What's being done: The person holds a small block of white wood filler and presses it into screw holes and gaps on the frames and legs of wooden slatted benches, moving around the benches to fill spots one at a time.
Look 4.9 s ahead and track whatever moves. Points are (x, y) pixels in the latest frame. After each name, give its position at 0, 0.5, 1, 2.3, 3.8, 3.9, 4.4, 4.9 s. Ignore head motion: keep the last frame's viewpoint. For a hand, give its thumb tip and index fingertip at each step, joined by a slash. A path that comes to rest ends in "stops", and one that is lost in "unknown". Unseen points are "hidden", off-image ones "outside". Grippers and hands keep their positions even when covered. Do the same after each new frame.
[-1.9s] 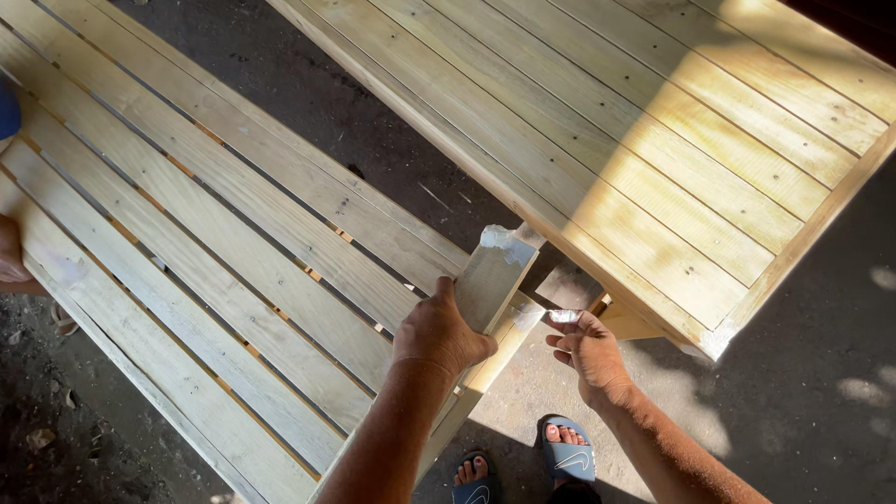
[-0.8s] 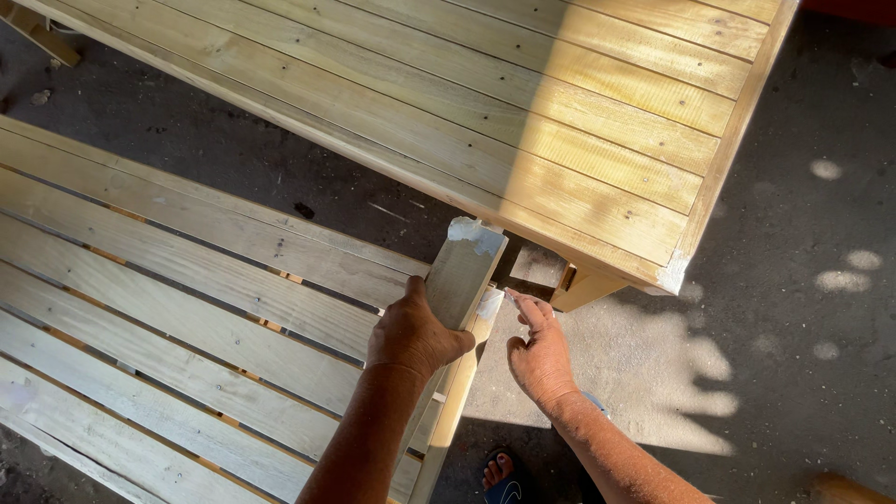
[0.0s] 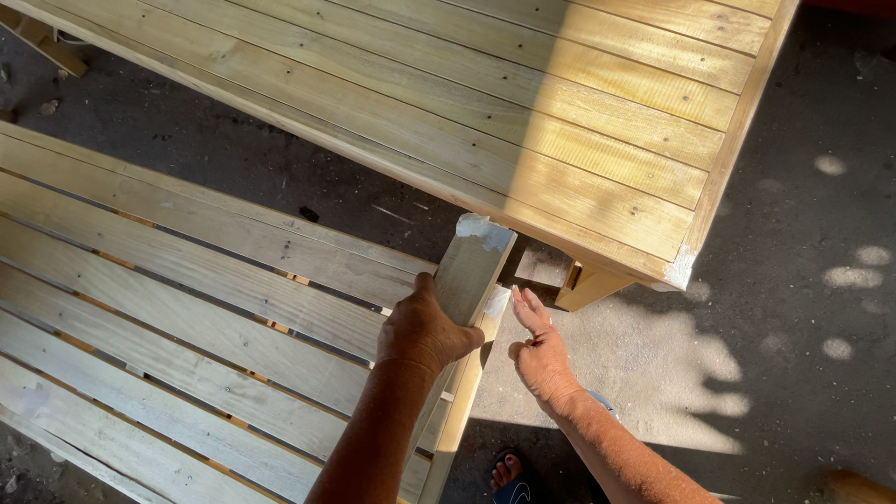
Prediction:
wooden plank with white filler on its tip: (465, 281) (469, 311) (468, 327) (471, 329) (472, 338) stops
left hand: (476, 339)/(431, 289) (476, 369)/(431, 316) (463, 382)/(428, 328) (477, 380)/(438, 330) (479, 385)/(442, 340) (479, 386)/(442, 341) (477, 389)/(441, 345) (481, 390)/(449, 348)
right hand: (517, 358)/(509, 291) (530, 347)/(519, 281) (531, 313)/(516, 281) (540, 368)/(526, 327) (535, 376)/(523, 330) (532, 380)/(517, 336) stops

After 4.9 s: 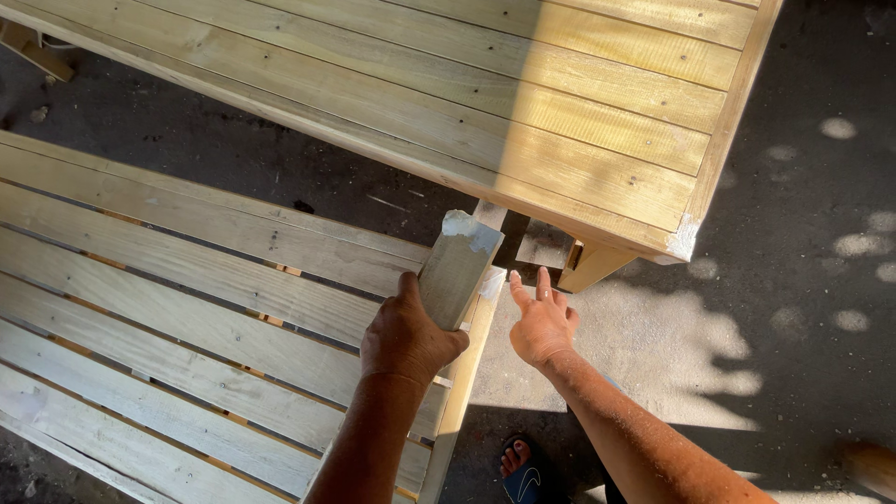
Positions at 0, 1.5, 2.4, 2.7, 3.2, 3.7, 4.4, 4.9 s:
wooden plank with white filler on its tip: (452, 276) (442, 292) (432, 300) (430, 302) (432, 298) (436, 293) (435, 290) (444, 300)
left hand: (465, 336)/(417, 288) (454, 349)/(409, 298) (445, 355)/(401, 310) (445, 354)/(399, 309) (445, 350)/(400, 306) (450, 343)/(404, 299) (450, 343)/(404, 295) (459, 355)/(411, 309)
right hand: (533, 329)/(514, 279) (504, 356)/(498, 283) (513, 338)/(492, 279) (523, 351)/(513, 286) (509, 352)/(498, 290) (533, 318)/(500, 286) (528, 343)/(508, 301) (522, 364)/(506, 313)

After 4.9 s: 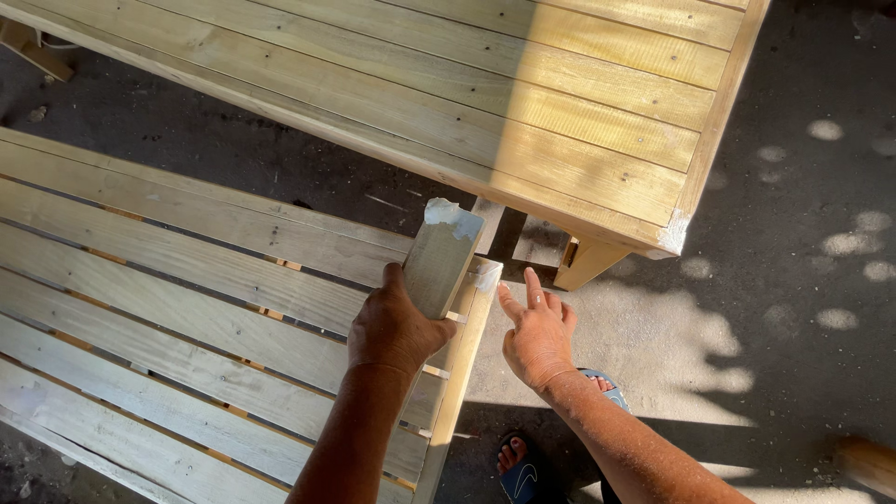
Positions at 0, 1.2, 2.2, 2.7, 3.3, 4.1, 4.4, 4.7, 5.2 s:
wooden plank with white filler on its tip: (437, 266) (426, 276) (415, 271) (424, 261) (425, 259) (445, 222) (450, 206) (452, 188) (400, 255)
left hand: (455, 325)/(401, 277) (440, 334)/(388, 284) (430, 331)/(378, 282) (440, 319)/(389, 270) (440, 316)/(389, 268) (459, 280)/(404, 230) (467, 265)/(409, 218) (475, 244)/(410, 203) (439, 308)/(369, 275)
right hand: (523, 338)/(505, 285) (487, 345)/(493, 271) (508, 331)/(506, 271) (510, 337)/(502, 277) (518, 310)/(509, 261) (537, 294)/(500, 248) (555, 284)/(507, 239) (561, 274)/(512, 226) (543, 286)/(498, 243)

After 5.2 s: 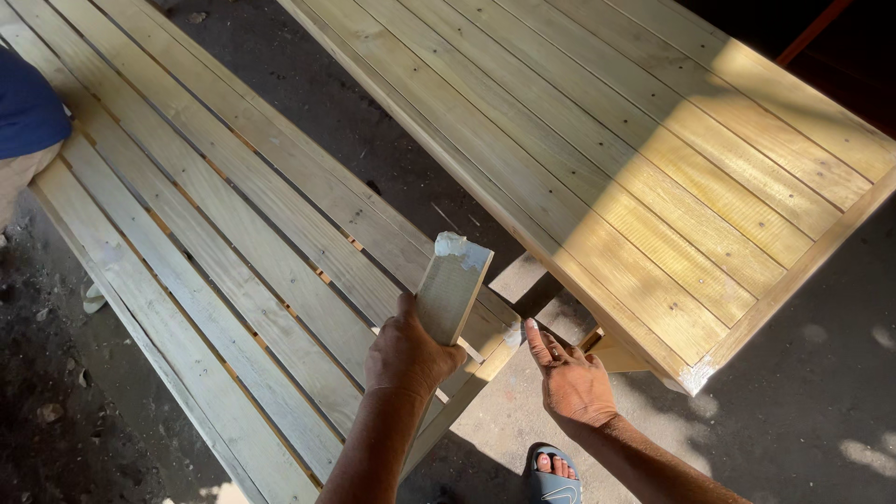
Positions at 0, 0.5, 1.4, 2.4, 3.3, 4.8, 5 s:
wooden plank with white filler on its tip: (447, 297) (357, 422) outside outside outside outside outside
left hand: (459, 355)/(414, 301) (369, 488)/(321, 431) outside outside outside outside outside
right hand: (552, 371)/(530, 317) (505, 424)/(476, 379) outside outside outside outside outside

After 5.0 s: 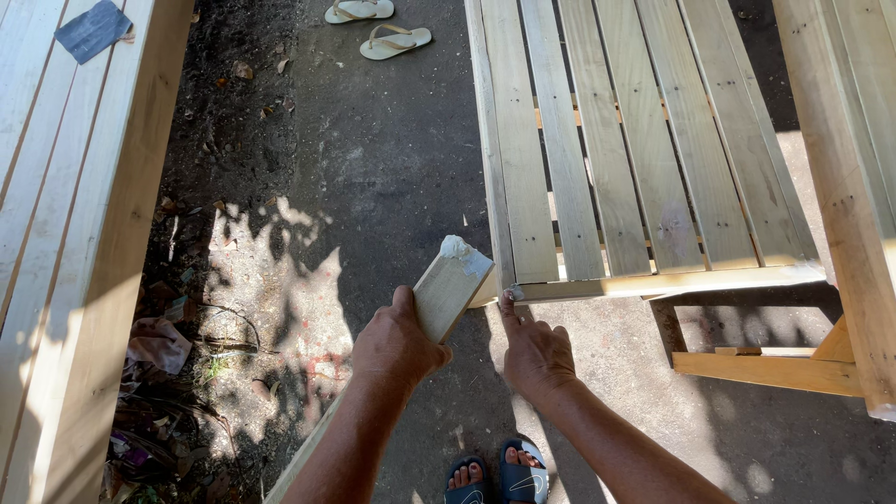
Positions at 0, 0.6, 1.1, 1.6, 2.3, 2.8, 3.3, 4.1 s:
wooden plank with white filler on its tip: (442, 295) (444, 296) (442, 299) (430, 304) (441, 295) (452, 290) (441, 306) (398, 330)
left hand: (446, 359)/(411, 302) (449, 361)/(415, 304) (447, 364)/(413, 309) (434, 367)/(400, 311) (448, 356)/(414, 305) (460, 351)/(425, 299) (452, 366)/(416, 315) (407, 386)/(377, 334)
right hand: (519, 352)/(514, 291) (544, 347)/(511, 293) (524, 355)/(520, 294) (523, 365)/(527, 290) (537, 334)/(517, 273) (538, 358)/(508, 303) (522, 330)/(502, 288) (472, 308)/(436, 270)

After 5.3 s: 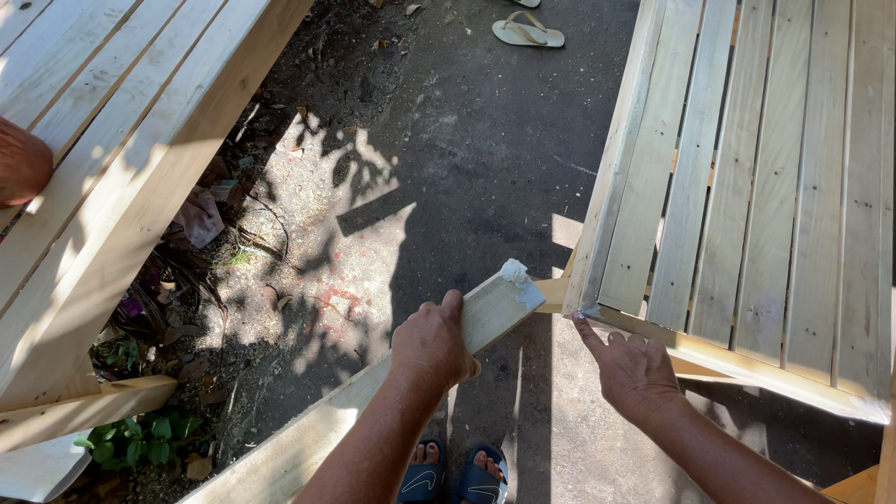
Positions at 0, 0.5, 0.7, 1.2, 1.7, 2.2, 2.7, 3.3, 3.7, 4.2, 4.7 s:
wooden plank with white filler on its tip: (479, 318) (504, 329) (500, 328) (493, 331) (490, 321) (448, 316) (449, 311) (486, 320) (482, 309) (430, 304) (430, 303)
left hand: (475, 374)/(457, 310) (504, 386)/(484, 322) (500, 385)/(479, 323) (497, 388)/(472, 328) (485, 378)/(466, 319) (437, 367)/(427, 315) (438, 355)/(428, 310) (479, 362)/(466, 321) (476, 352)/(460, 308) (424, 348)/(409, 306) (422, 349)/(409, 304)
right hand: (618, 360)/(579, 312) (592, 377)/(598, 310) (605, 366)/(585, 309) (601, 374)/(581, 322) (588, 364)/(574, 319) (548, 356)/(538, 306) (540, 351)/(526, 309) (543, 362)/(535, 319) (564, 353)/(548, 306) (553, 357)/(534, 311) (530, 346)/(526, 309)

